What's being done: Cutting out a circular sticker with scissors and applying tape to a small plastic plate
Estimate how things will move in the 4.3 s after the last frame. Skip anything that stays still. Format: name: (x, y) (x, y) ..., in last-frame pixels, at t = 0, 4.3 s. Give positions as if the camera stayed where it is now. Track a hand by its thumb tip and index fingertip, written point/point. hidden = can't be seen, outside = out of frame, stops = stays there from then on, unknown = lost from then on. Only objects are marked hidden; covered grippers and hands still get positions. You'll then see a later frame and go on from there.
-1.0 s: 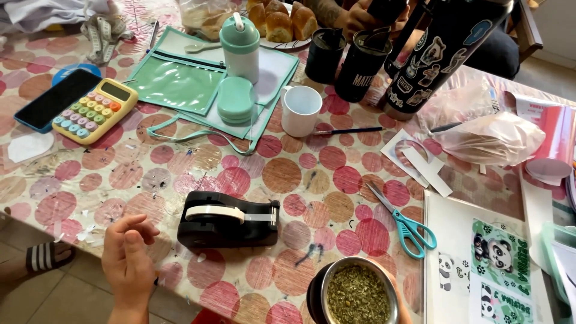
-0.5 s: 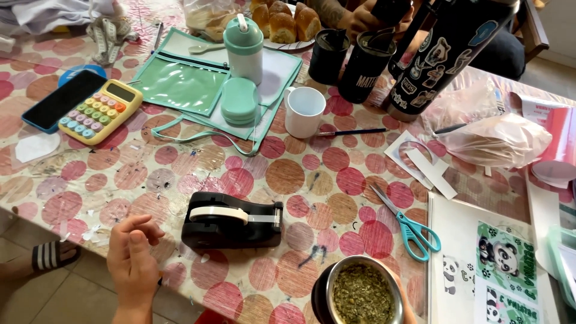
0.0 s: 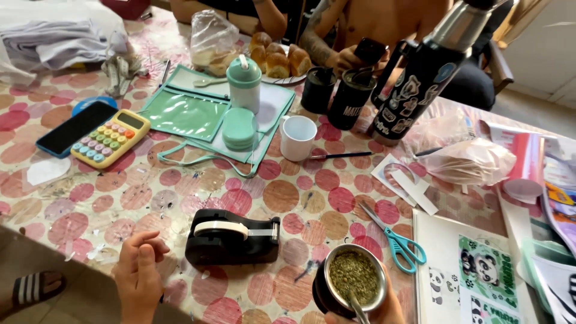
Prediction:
black mate cup with metal straw: (350, 283) (359, 189)
green panda sticker sheet: (489, 288) outside
left hand: (146, 248)/(156, 236) outside/(322, 306)
right hand: (326, 312)/(354, 255) outside

